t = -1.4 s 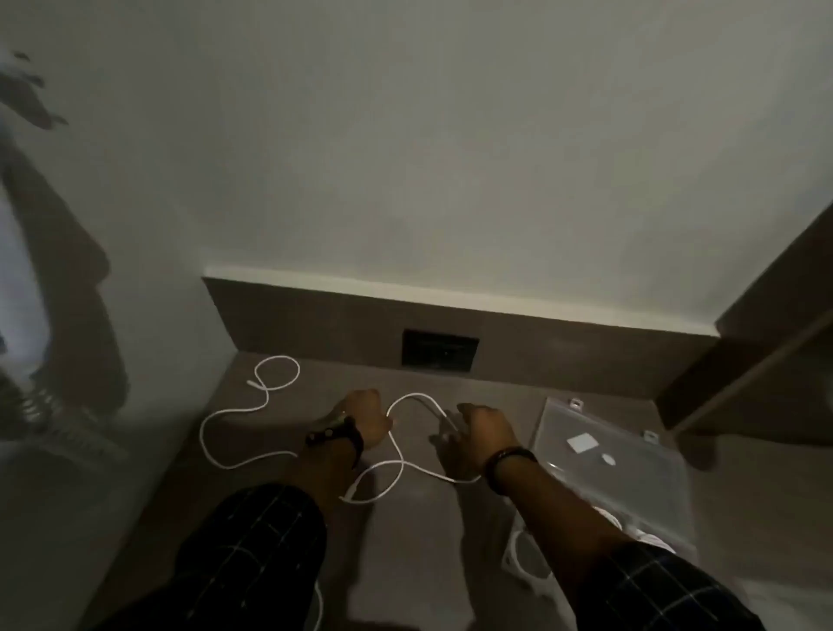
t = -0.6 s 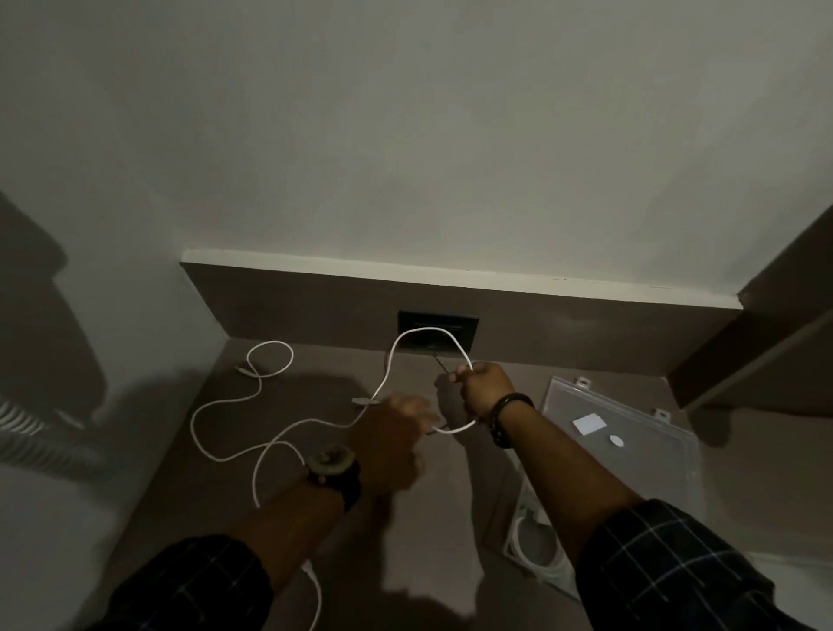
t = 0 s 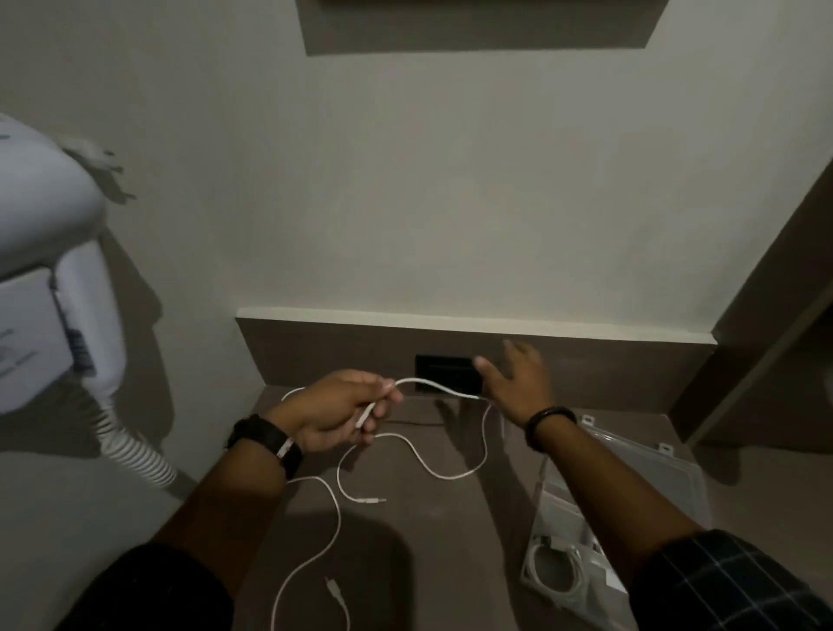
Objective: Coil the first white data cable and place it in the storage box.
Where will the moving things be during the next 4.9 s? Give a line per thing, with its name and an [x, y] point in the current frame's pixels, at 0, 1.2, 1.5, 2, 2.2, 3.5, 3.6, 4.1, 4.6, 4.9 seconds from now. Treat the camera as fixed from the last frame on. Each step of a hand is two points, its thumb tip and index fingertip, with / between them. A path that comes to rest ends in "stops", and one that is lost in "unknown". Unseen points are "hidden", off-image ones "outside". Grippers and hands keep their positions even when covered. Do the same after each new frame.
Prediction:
white data cable: [436, 429] [407, 304] [422, 335] [400, 337] [433, 328] [422, 341] [413, 330] [419, 350] [397, 293] [431, 350]
left hand: [393, 384]/[400, 400] [393, 239]/[443, 259] [408, 275]/[458, 335] [442, 265]/[447, 306] [429, 263]/[437, 302] [444, 326]/[450, 345] [434, 300]/[456, 312] [425, 330]/[449, 350] [398, 266]/[427, 270] [436, 326]/[464, 352]
right hand: [477, 361]/[493, 357] [399, 352]/[414, 383] [437, 295]/[436, 298] [441, 317]/[425, 325] [451, 294]/[423, 312] [467, 293]/[456, 291] [457, 323]/[443, 333] [444, 307]/[443, 308] [403, 352]/[412, 375] [467, 290]/[458, 291]

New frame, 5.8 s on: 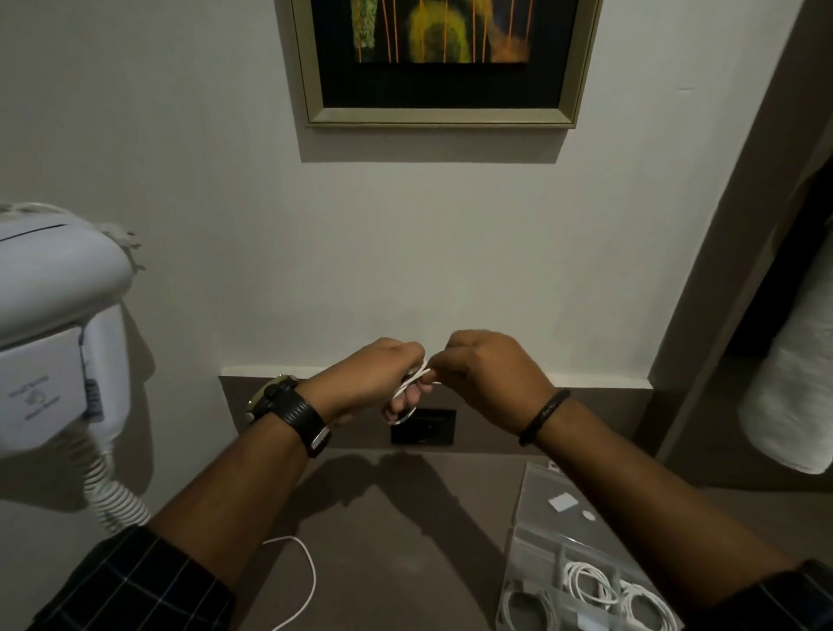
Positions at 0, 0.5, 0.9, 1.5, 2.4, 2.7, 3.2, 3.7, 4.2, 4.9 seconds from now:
white data cable: [409, 392] [431, 390] [449, 412] [507, 435] [556, 447] [565, 461] [559, 519] [544, 536] [537, 540] [535, 540]
left hand: [417, 360]/[430, 390] [436, 354]/[430, 380] [475, 388]/[459, 409] [510, 384]/[500, 409] [537, 423]/[547, 418] [549, 441]/[556, 437] [542, 502]/[546, 506] [523, 525]/[511, 536] [514, 530]/[508, 535] [506, 535]/[498, 546]
right hand: [430, 369]/[432, 373] [438, 378]/[433, 347] [453, 402]/[456, 382] [505, 407]/[505, 410] [552, 437]/[546, 428] [564, 449]/[561, 436] [556, 514]/[556, 509] [549, 548]/[552, 548] [546, 556]/[551, 562] [549, 549]/[547, 557]

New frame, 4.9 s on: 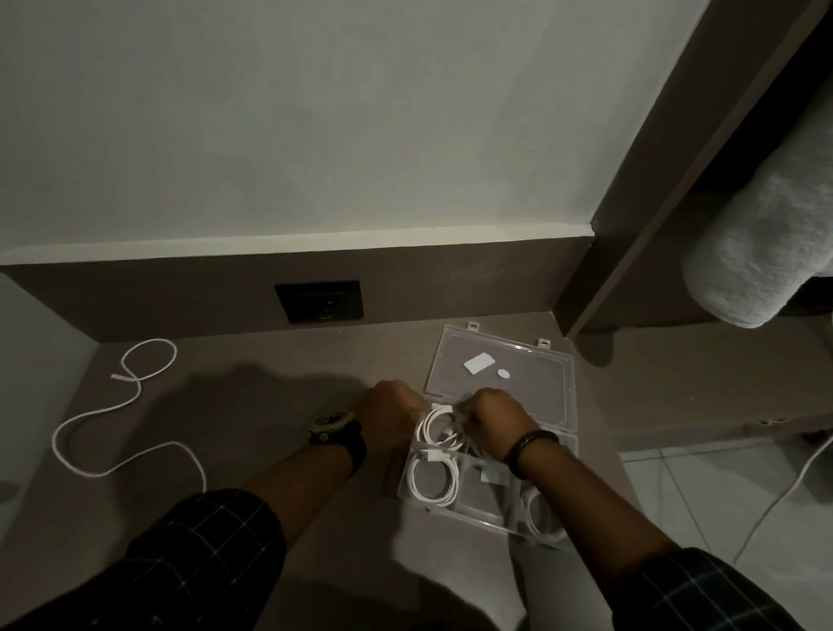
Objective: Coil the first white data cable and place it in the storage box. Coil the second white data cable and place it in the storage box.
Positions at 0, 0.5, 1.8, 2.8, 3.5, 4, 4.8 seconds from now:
white data cable: [104, 449] [104, 449] [183, 465] [201, 330] [245, 384] [217, 320] [194, 321]
left hand: [417, 414]/[409, 425] [169, 512]/[166, 521] [191, 406]/[207, 421] [175, 353]/[212, 350] [198, 341]/[261, 387] [82, 250]/[231, 303] [119, 280]/[207, 279]
right hand: [463, 420]/[461, 426] [246, 512]/[250, 500] [204, 394]/[244, 417] [175, 268]/[212, 296] [251, 296]/[282, 308] [230, 368]/[247, 393] [183, 447]/[214, 457]

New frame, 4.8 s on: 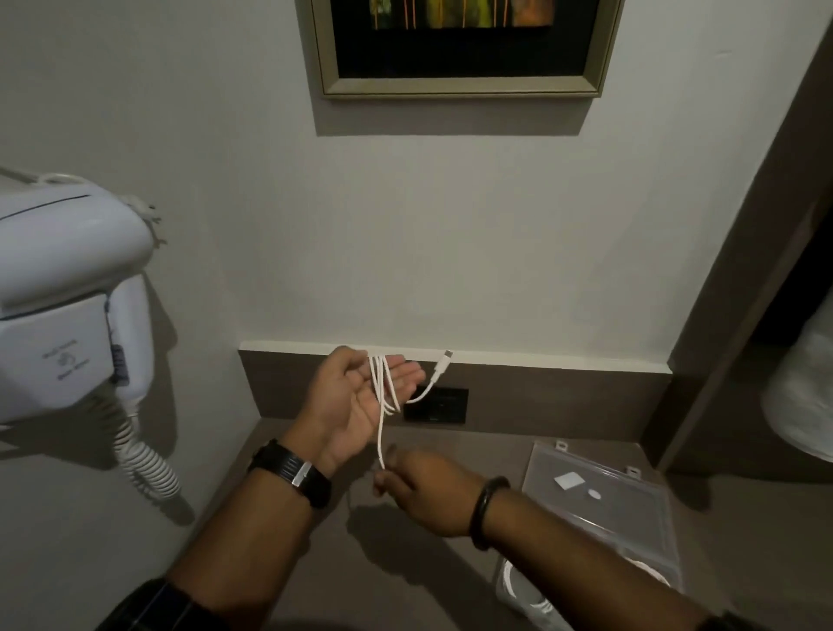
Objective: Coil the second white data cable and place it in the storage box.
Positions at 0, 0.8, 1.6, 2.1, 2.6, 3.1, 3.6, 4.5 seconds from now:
white data cable: [385, 390] [405, 403] [455, 411] [512, 423] [580, 528] [587, 598] [584, 600] [591, 609]
left hand: [372, 355]/[410, 362] [409, 361]/[422, 370] [441, 362]/[466, 392] [532, 412]/[533, 414] [562, 503]/[554, 513] [559, 566]/[560, 570] [587, 621]/[573, 569] outside/[562, 584]
right hand: [378, 468]/[386, 486] [401, 449]/[409, 470] [468, 420]/[461, 408] [524, 436]/[515, 421] [603, 541]/[621, 499] [616, 612]/[624, 602] [613, 603]/[609, 610] [614, 603]/[618, 615]

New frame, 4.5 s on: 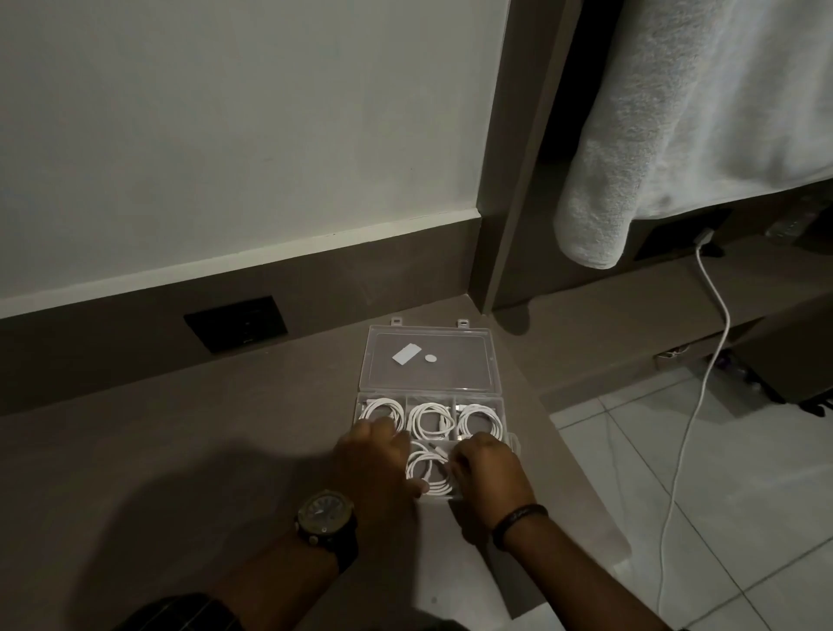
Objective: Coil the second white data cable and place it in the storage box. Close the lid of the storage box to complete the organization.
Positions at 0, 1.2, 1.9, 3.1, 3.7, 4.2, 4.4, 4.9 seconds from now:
clear plastic storage box with hinged lid: [431, 407] [431, 407] [431, 407] [430, 410] [423, 448] [426, 447] [426, 446] [424, 395]
left hand: [431, 499]/[401, 461] [444, 491]/[411, 464] [420, 477]/[412, 477] [380, 368]/[348, 358] [365, 460]/[378, 458] [359, 490]/[375, 474] [377, 479]/[379, 474] [389, 453]/[383, 416]
right hand: [449, 455]/[455, 461] [436, 478]/[454, 483] [451, 473]/[458, 481] [497, 383]/[509, 371] [485, 422]/[473, 434] [467, 499]/[467, 451] [479, 504]/[471, 464] [450, 427]/[464, 380]

